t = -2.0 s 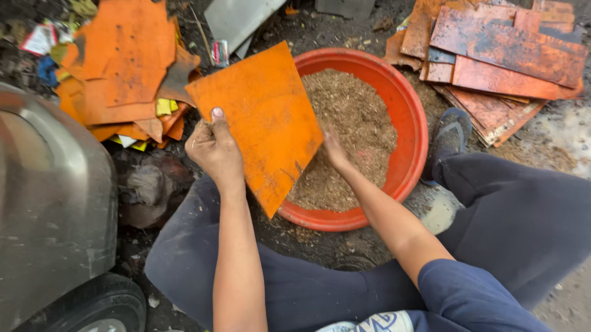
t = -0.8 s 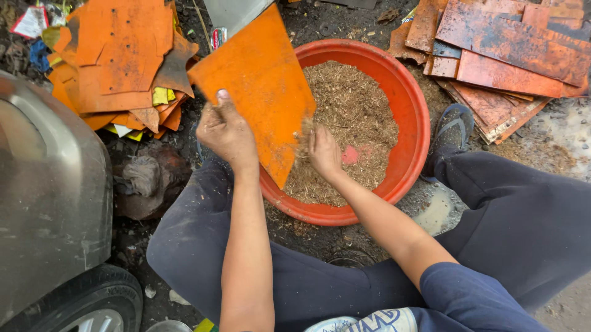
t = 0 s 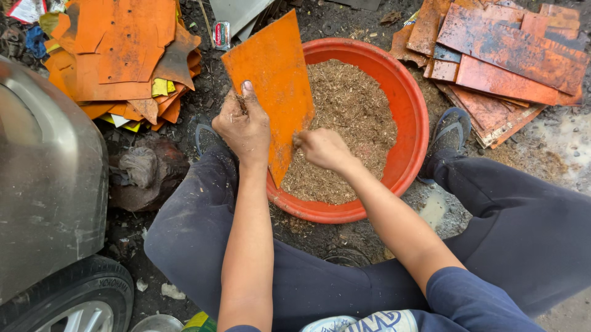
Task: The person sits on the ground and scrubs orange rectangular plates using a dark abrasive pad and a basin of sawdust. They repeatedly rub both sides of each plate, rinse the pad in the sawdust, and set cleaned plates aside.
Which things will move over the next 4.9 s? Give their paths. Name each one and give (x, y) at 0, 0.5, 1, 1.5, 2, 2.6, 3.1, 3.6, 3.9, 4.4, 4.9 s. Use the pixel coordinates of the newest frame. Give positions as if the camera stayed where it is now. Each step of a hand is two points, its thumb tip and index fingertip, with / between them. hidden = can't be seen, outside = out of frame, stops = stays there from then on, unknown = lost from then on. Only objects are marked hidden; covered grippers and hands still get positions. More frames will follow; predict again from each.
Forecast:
square orange plate: (273, 90) (290, 83) (279, 79) (282, 86) (262, 83) (265, 74) (279, 84) (270, 82) (263, 95) (272, 104) (276, 101)
left hand: (247, 83)/(250, 92) (254, 84)/(258, 83) (248, 82)/(249, 89) (224, 86)/(235, 99) (231, 87)/(240, 102) (222, 82)/(232, 88) (227, 80)/(241, 100) (215, 84)/(226, 107) (200, 93)/(210, 114) (231, 88)/(237, 110) (234, 85)/(236, 116)
right hand: (310, 140)/(303, 140) (300, 139)/(294, 138) (296, 140)/(289, 137) (333, 167)/(350, 153) (307, 138)/(308, 122) (295, 119)/(296, 117) (332, 105)/(330, 108) (315, 119)/(312, 116) (345, 150)/(347, 146) (334, 122)/(336, 118) (325, 109)/(328, 103)

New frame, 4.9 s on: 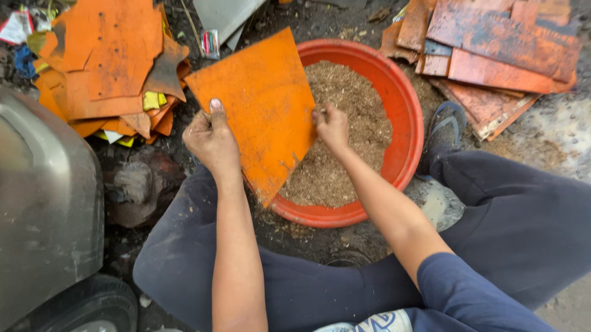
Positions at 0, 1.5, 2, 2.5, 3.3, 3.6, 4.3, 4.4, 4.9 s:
square orange plate: (257, 111) (270, 136) (282, 132) (271, 119) (276, 98) (332, 91) (302, 74) (293, 81) (248, 103)
left hand: (213, 98)/(217, 128) (236, 107)/(237, 125) (251, 114)/(257, 118) (237, 121)/(247, 140) (251, 101)/(263, 110) (366, 136)/(364, 124) (199, 101)/(224, 104) (202, 98)/(223, 107) (229, 108)/(230, 110)
right hand: (310, 114)/(313, 108) (334, 169)/(337, 158) (291, 124)/(297, 98) (290, 134)/(297, 111) (276, 180)/(284, 133) (330, 139)/(327, 130) (356, 131)/(346, 106) (355, 135)/(343, 113) (302, 187)/(314, 161)

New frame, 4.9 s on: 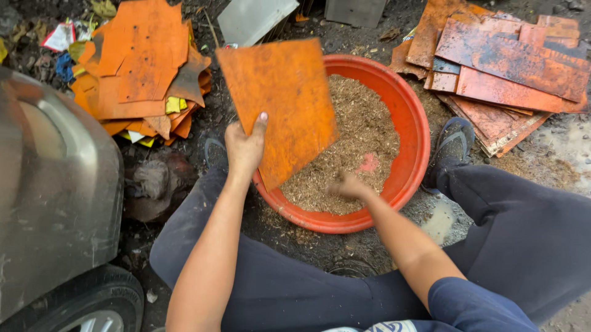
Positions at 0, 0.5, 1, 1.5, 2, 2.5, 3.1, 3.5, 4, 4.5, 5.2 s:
square orange plate: (281, 106) (283, 104) (283, 107) (273, 108) (273, 113) (295, 113) (298, 114) (292, 119) (306, 141) (315, 157) (310, 139)
left hand: (263, 110)/(264, 112) (269, 111)/(267, 126) (272, 115)/(273, 121) (260, 118)/(259, 122) (264, 120)/(262, 126) (293, 129)/(294, 128) (295, 130)/(296, 125) (279, 123)/(278, 117) (303, 144)/(300, 152) (309, 174)/(308, 173) (302, 147)/(301, 144)
right hand: (325, 192)/(338, 168) (331, 132)/(335, 134) (291, 152)/(326, 102) (330, 161)/(357, 138) (331, 139)/(333, 130) (318, 120)/(316, 111) (317, 136)/(309, 128) (345, 187)/(349, 166) (316, 142)/(318, 129) (317, 108)/(318, 96) (323, 147)/(330, 140)

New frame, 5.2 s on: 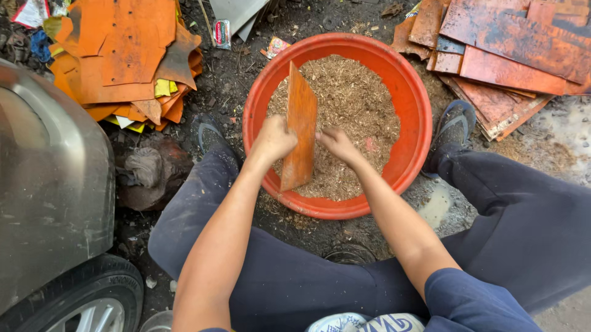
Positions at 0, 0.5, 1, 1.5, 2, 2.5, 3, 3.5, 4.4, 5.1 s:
square orange plate: (300, 127) (333, 97) (355, 83) (335, 88) (330, 85) (332, 80) (333, 71) (329, 81) (336, 77) (336, 84)
dark gray scrubbing rag: (142, 167) (142, 167) (142, 167) (142, 167) (142, 167) (229, 85) (375, 62) (343, 100) (352, 100) (300, 104)
left hand: (292, 135)/(291, 132) (338, 110)/(331, 121) (292, 154)/(284, 145) (281, 151)/(287, 140) (169, 166)/(132, 155) (230, 102)/(218, 77) (388, 79)/(389, 54) (342, 128)/(348, 123) (359, 123)/(364, 108) (302, 117)/(303, 105)
right hand: (313, 135)/(320, 128) (357, 121)/(355, 102) (385, 118)/(382, 115) (359, 127)/(358, 116) (350, 131)/(348, 123) (342, 134)/(344, 120) (335, 128)/(334, 125) (334, 141)/(335, 130) (384, 107)/(349, 114) (355, 122)/(353, 115)

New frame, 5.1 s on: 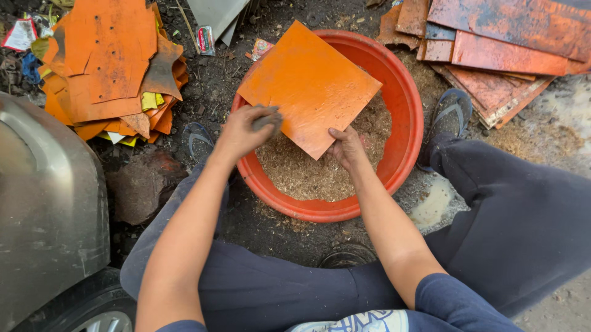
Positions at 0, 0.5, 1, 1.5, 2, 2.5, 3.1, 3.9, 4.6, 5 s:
square orange plate: (309, 89) (320, 86) (317, 94) (287, 89) (268, 95) (274, 114) (249, 131) (275, 98) (306, 65) (309, 65)
dark gray scrubbing rag: (268, 119) (302, 111) (214, 77) (240, 29) (274, 79) (179, 53) (248, 53) (289, 90) (253, 106) (319, 165)
left hand: (271, 131)/(273, 118) (311, 127)/(309, 115) (227, 80)/(220, 71) (256, 29)/(242, 6) (290, 98)/(289, 85) (195, 63)/(195, 55) (259, 66)/(263, 57) (299, 102)/(302, 93) (262, 118)/(264, 109) (311, 180)/(321, 177)
right hand: (332, 129)/(332, 120) (335, 132)/(333, 123) (348, 134)/(344, 121) (313, 126)/(311, 114) (301, 140)/(297, 122) (309, 151)/(304, 132) (290, 158)/(285, 142) (310, 131)/(309, 118) (324, 113)/(323, 99) (330, 110)/(331, 97)

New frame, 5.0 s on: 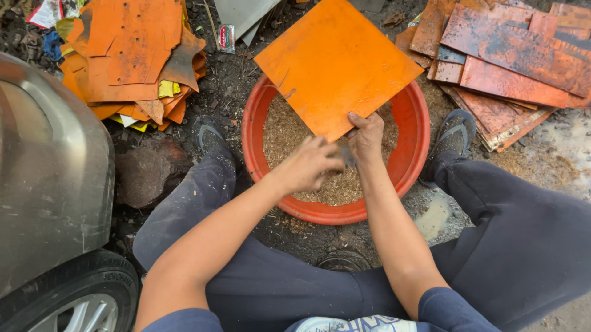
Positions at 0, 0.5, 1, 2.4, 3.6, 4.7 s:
square orange plate: (338, 67) (307, 83) (304, 97) (309, 91) (293, 94) (297, 113)
dark gray scrubbing rag: (342, 158) (333, 120) (203, 91) (244, 68) (338, 133) (242, 123)
left hand: (329, 175)/(340, 172) (333, 140)/(338, 126) (205, 87)/(207, 83) (248, 63)/(248, 57) (333, 144)/(338, 126) (252, 126)/(241, 118)
right hand: (353, 111)/(355, 99) (344, 123)/(342, 112) (353, 128)/(347, 115) (349, 116)/(348, 99) (348, 130)/(340, 123) (317, 133)/(313, 131)

